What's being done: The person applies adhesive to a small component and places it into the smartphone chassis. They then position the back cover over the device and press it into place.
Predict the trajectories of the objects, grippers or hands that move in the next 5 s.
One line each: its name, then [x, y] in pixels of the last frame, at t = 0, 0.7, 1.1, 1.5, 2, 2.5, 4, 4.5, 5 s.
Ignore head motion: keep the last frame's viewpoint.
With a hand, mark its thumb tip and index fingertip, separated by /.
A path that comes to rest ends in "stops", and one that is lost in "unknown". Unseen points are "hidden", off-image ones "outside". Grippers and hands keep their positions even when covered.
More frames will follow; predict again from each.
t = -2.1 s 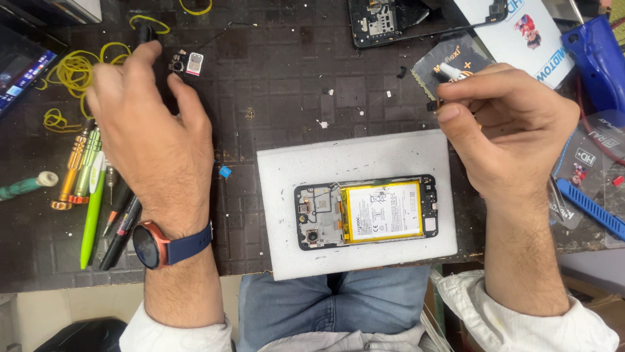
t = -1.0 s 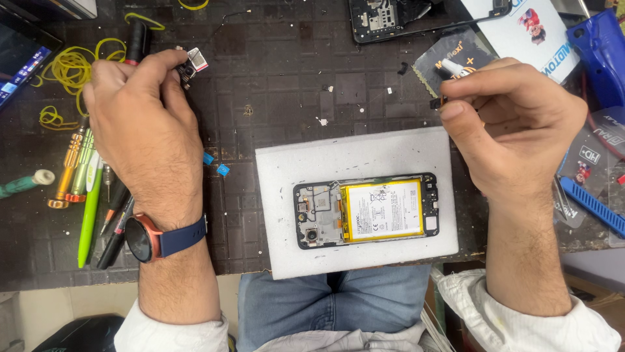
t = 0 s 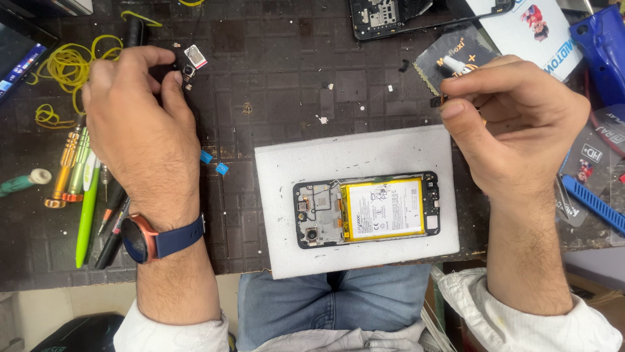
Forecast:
small black rectangular component: hidden hidden hidden [163, 69] [179, 60] [185, 61] hidden hidden hidden
left hand: [173, 80]/[165, 59] [174, 84]/[160, 65] [175, 83]/[166, 68] [161, 80]/[153, 73] [178, 62]/[163, 51] [176, 56]/[160, 53] [212, 29]/[213, 14] [209, 30]/[215, 21] [211, 16]/[222, 8]
right hand: [447, 98]/[459, 83] [446, 95]/[458, 81] [447, 96]/[459, 82] [447, 95]/[459, 84] [448, 96]/[461, 89] [451, 96]/[462, 86] [433, 100]/[446, 82] [438, 97]/[448, 79] [444, 90]/[454, 72]

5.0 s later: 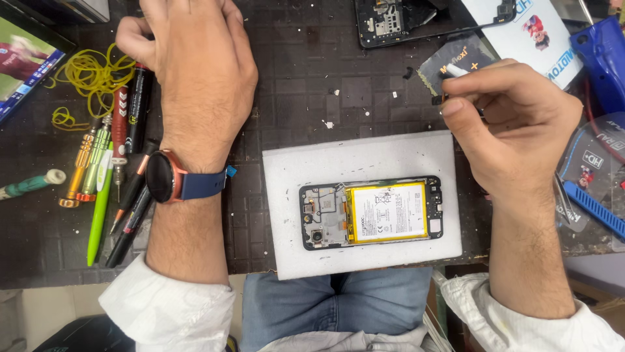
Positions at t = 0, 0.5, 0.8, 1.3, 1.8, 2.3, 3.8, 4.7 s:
small black and gold component: [437, 100] [440, 97] [443, 96] [441, 94] [441, 98] [450, 104] stops
left hand: [220, 23]/[231, 16] [242, 12]/[247, 2] [249, 8]/outside [236, 7]/outside [241, 5]/[235, 0] [376, 119]/[370, 117] [397, 142]/[395, 140] [393, 122]/[408, 121]
right hand: [447, 97]/[457, 80] [451, 93]/[459, 80] [450, 93]/[461, 79] [450, 95]/[462, 80] [451, 97]/[460, 83] [455, 100]/[474, 88] [449, 109]/[474, 93] [449, 105]/[476, 96]

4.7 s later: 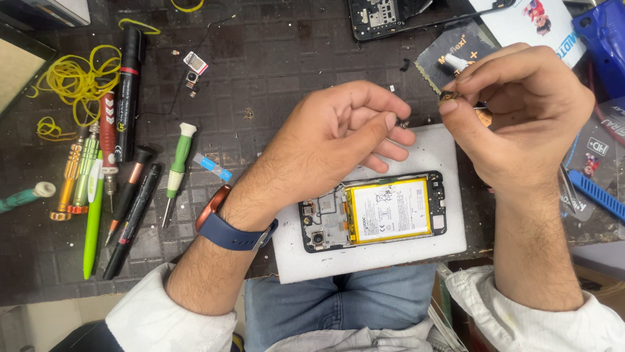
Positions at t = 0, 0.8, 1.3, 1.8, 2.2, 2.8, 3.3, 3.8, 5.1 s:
small black rectangular component: [403, 123] [398, 121] [397, 123] [398, 131] [400, 136] [400, 130] [400, 132] [399, 135] [406, 139]
left hand: [391, 116]/[406, 114] [388, 103]/[395, 112] [392, 106]/[394, 116] [397, 111]/[395, 124] [400, 119]/[396, 130] [392, 117]/[398, 121] [393, 118]/[398, 120] [395, 121]/[399, 120] [397, 152]/[402, 128]
right hand: [448, 96]/[476, 86] [450, 94]/[478, 84] [450, 94]/[477, 86] [448, 95]/[476, 84] [445, 94]/[470, 81] [444, 92]/[469, 79] [442, 92]/[467, 81] [441, 93]/[464, 81] [443, 91]/[466, 75]

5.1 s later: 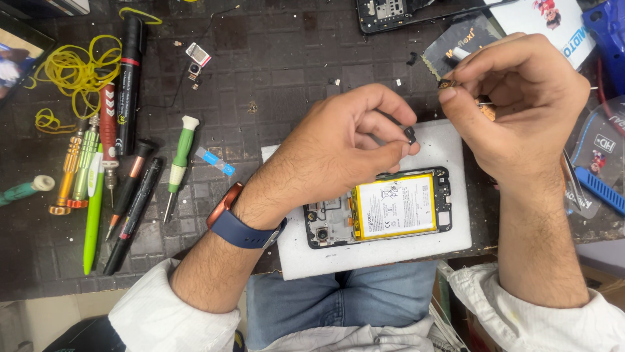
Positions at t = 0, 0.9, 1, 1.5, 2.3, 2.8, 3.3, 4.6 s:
small black and gold component: [445, 83] [444, 84] [444, 84] [442, 85] [439, 85] [437, 84] [433, 91] [230, 51]
left hand: [402, 148]/[406, 124] [412, 151]/[410, 130] [411, 152]/[409, 132] [411, 151]/[411, 131] [414, 153]/[410, 136] [413, 154]/[409, 137] [408, 155]/[412, 139] [421, 173]/[412, 164]
right hand: [448, 87]/[472, 70] [447, 86]/[469, 70] [448, 85]/[470, 72] [448, 88]/[467, 71] [443, 87]/[463, 71] [446, 87]/[462, 75] [446, 90]/[455, 80] [235, 35]/[231, 34]

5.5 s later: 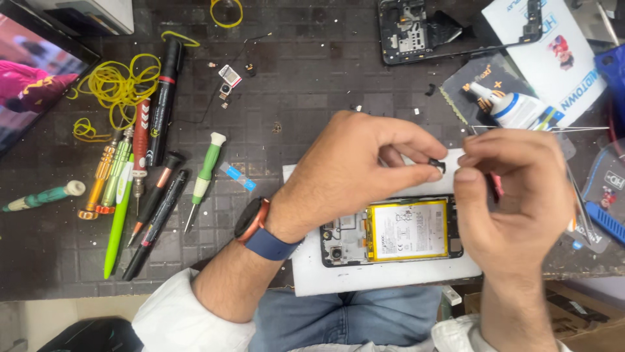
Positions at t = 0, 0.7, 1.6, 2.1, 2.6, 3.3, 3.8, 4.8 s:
small black rectangular component: [437, 165] hidden [323, 220] stops
left hand: [436, 174]/[442, 150] [360, 203]/[359, 188] [312, 242]/[317, 229] [315, 250]/[325, 230] [313, 243]/[316, 228] [303, 242]/[309, 226] [305, 246]/[317, 229] [304, 240]/[317, 225]
right hand: [467, 165]/[482, 152] [481, 150]/[469, 148] [464, 145]/[450, 157] [460, 147]/[448, 159] [460, 148]/[447, 161] [459, 146]/[447, 158] stops

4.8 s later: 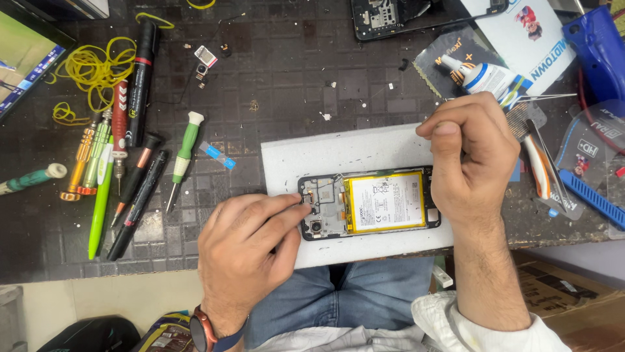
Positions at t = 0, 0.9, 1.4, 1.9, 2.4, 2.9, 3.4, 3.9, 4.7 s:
left hand: [291, 223]/[303, 207] [286, 221]/[304, 204] [288, 221]/[302, 208] [291, 223]/[303, 206] [269, 207]/[275, 171] [363, 22]/[388, 5] [355, 55]/[377, 51] [370, 64]/[388, 66] [375, 69]/[390, 71]

